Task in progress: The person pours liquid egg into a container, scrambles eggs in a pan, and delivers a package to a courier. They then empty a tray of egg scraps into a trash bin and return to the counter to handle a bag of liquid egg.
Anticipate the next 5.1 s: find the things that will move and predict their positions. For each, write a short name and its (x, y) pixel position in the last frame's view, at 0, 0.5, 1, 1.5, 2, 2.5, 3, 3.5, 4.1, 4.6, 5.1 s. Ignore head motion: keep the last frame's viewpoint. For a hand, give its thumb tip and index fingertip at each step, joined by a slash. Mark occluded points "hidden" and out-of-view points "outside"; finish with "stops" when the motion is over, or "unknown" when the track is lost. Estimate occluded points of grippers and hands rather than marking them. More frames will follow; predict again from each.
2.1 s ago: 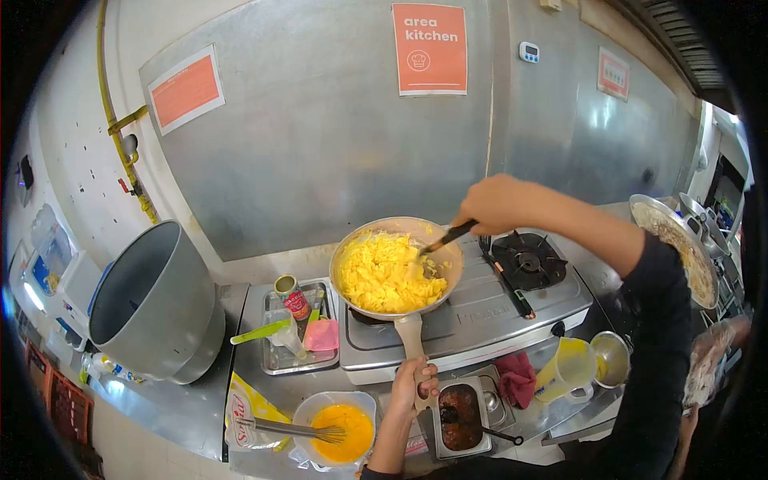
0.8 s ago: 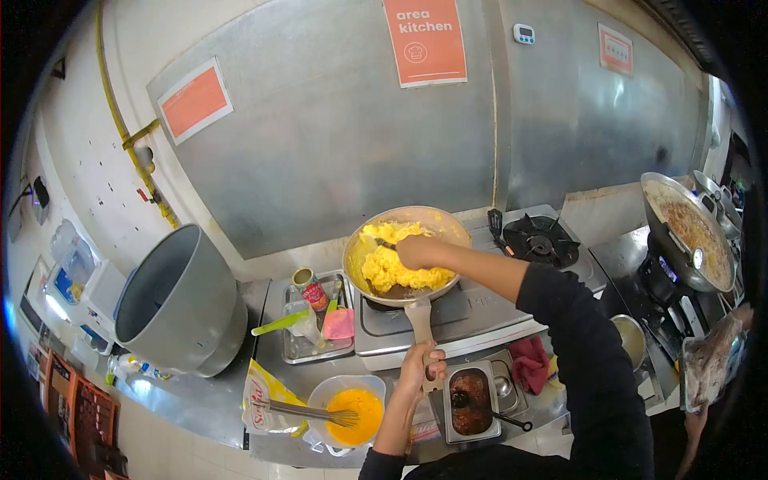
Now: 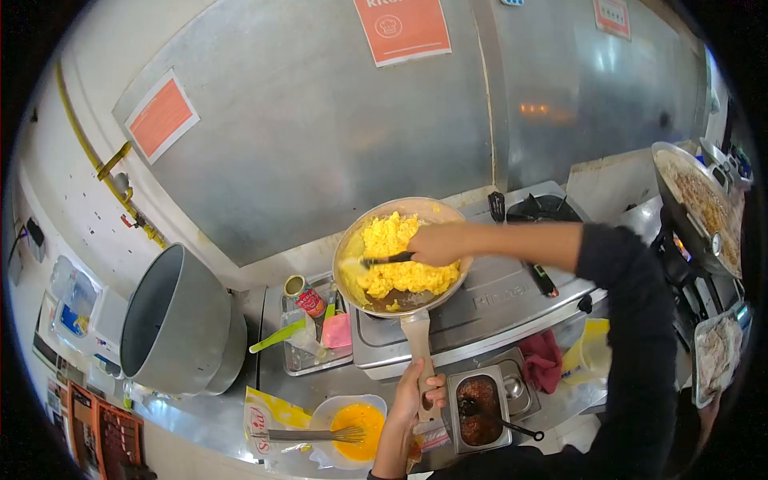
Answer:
beige frying pan of scrambled eggs: (403, 258) (408, 255) (409, 256) (407, 257) (407, 259) (406, 264) (403, 268) (399, 271) (394, 269) (392, 262) (391, 270)
black-handled silicone spatula: (386, 259) (403, 265) (390, 252) (391, 257) (390, 267) (393, 273) (399, 256) (378, 248) (437, 223) (391, 236) (444, 256)
right hand: (420, 256)/(425, 252) (439, 251)/(438, 247) (425, 251)/(430, 250) (426, 250)/(429, 247) (425, 258)/(430, 256) (424, 257)/(434, 254) (446, 266)/(454, 263) (401, 267)/(405, 271) (449, 210)/(452, 206) (430, 217)/(421, 211) (497, 256)/(484, 241)

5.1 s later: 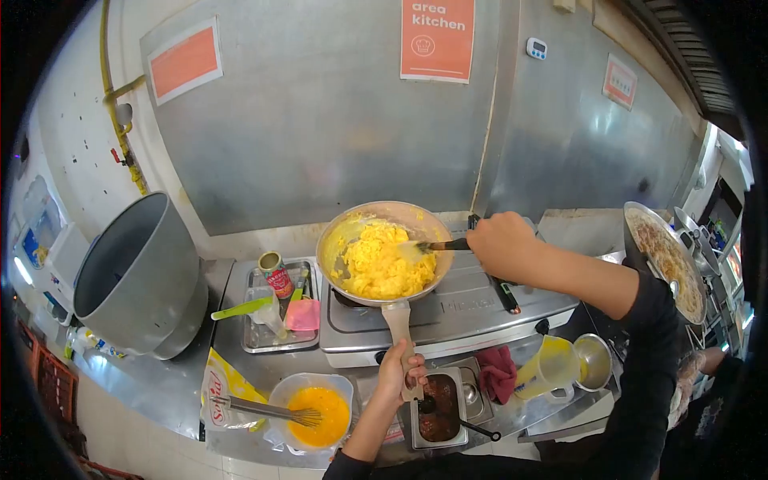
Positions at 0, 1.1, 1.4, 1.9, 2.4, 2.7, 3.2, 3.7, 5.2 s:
black-handled silicone spatula: (440, 246) (428, 217) (391, 225) (402, 224) (402, 221) (401, 222) (391, 216) (395, 212) (385, 261)
right hand: (486, 253)/(477, 240) (462, 234)/(460, 229) (418, 246)/(418, 244) (408, 251)/(408, 246) (415, 246)/(411, 231) (412, 249)/(409, 233) (428, 228)/(420, 216) (423, 226)/(414, 215) (406, 264)/(405, 261)

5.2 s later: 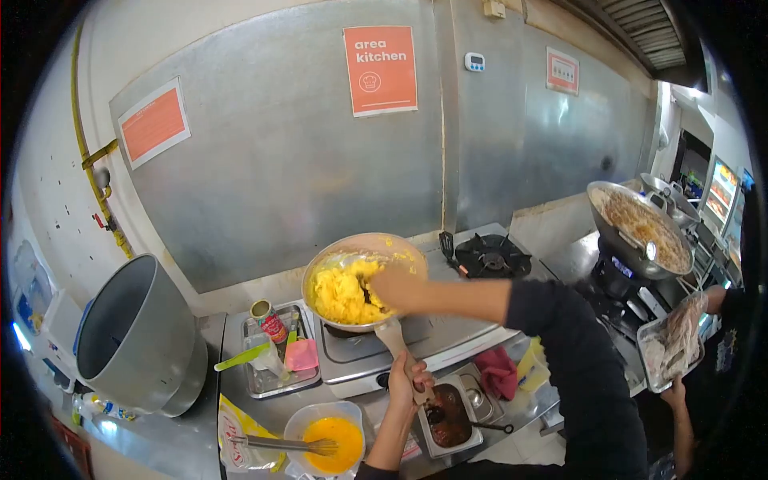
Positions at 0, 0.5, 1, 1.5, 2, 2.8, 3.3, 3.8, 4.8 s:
beige frying pan of scrambled eggs: (365, 283) (363, 282) (364, 282) (364, 281) (367, 280) (368, 284) (367, 283) (366, 282) (388, 283)
black-handled silicone spatula: (366, 289) (365, 282) (368, 314) hidden hidden (357, 255) (385, 251) (398, 277) hidden
left hand: (403, 352)/(412, 357) (401, 351)/(412, 357) (402, 351)/(413, 356) (394, 354)/(406, 359) (393, 354)/(406, 359) (390, 355)/(402, 361) (393, 354)/(404, 360) (392, 355)/(404, 361) (386, 355)/(395, 364)
right hand: (385, 288)/(384, 286) (402, 279)/(387, 273) (400, 319)/(398, 316) (403, 307)/(404, 303) (415, 281)/(413, 279) (373, 253)/(374, 251) (409, 254)/(407, 249) (450, 273)/(430, 266) (390, 270)/(388, 264)

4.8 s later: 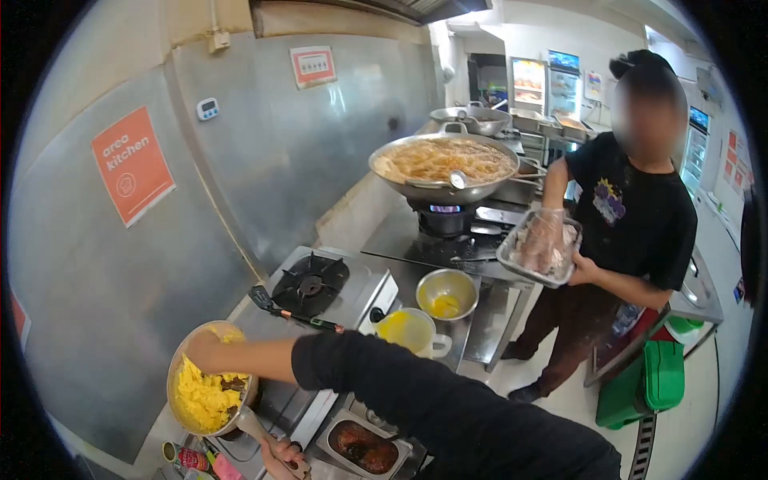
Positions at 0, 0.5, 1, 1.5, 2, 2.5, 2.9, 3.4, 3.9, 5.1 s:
beige frying pan of scrambled eggs: (214, 379) (214, 380) (214, 381) (201, 383) (204, 381) (210, 379) (214, 375) (214, 372) (214, 372) (199, 391)
black-handled silicone spatula: hidden hidden (235, 383) (233, 369) (248, 384) (239, 389) (250, 389) (250, 389) (250, 389) (212, 357)

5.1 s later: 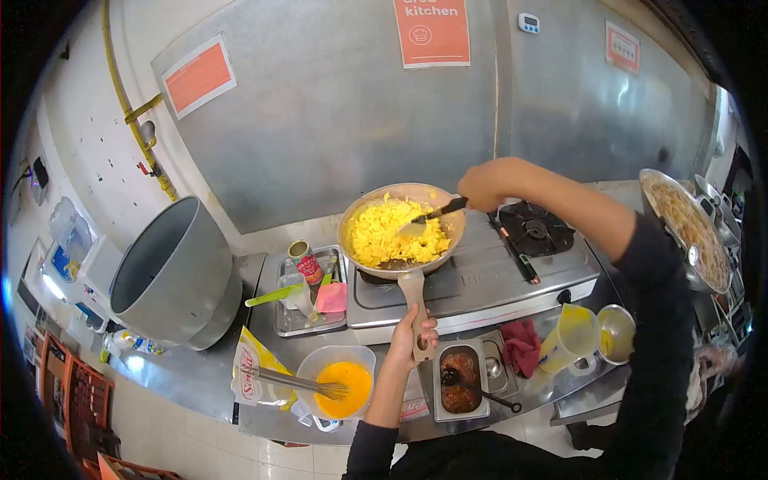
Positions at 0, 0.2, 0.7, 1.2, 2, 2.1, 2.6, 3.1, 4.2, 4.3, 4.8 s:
beige frying pan of scrambled eggs: (402, 230) (399, 228) (406, 229) (404, 226) (406, 223) (406, 223) (405, 222) (399, 224) (378, 233) stops
black-handled silicone spatula: (434, 215) (418, 253) (406, 198) (387, 232) (387, 224) (389, 226) (386, 225) (387, 242) (380, 218) (378, 242) (374, 227)
right hand: (478, 207)/(479, 206) (451, 249)/(454, 248) (441, 191)/(444, 192) (420, 230)/(428, 233) (424, 215)/(429, 216) (429, 213)/(433, 214) (419, 222)/(424, 225) (420, 257)/(431, 254) (384, 232)/(402, 242) (383, 248)/(397, 256) (376, 243)/(388, 253)

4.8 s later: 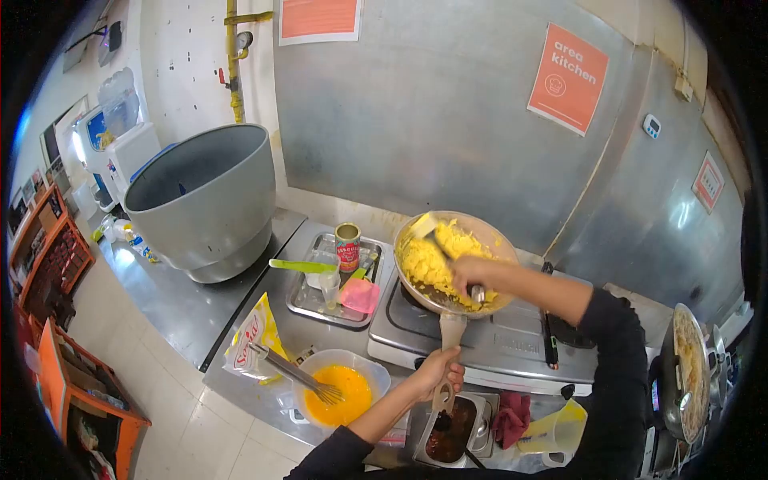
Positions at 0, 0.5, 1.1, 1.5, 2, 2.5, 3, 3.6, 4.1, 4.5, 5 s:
black-handled silicone spatula: (444, 252) (447, 247) (446, 248) (440, 259) (437, 263) (498, 262) (484, 240) (493, 249) (503, 246) (512, 243) (493, 245)
right hand: (444, 271)/(452, 288) (449, 273)/(465, 286) (451, 278)/(454, 285) (451, 283)/(454, 296) (448, 285)/(452, 297) (543, 268)/(535, 261) (510, 240)/(511, 241) (518, 251)/(516, 246) (494, 302)/(494, 296) (530, 242)/(531, 237) (516, 242)/(521, 243)

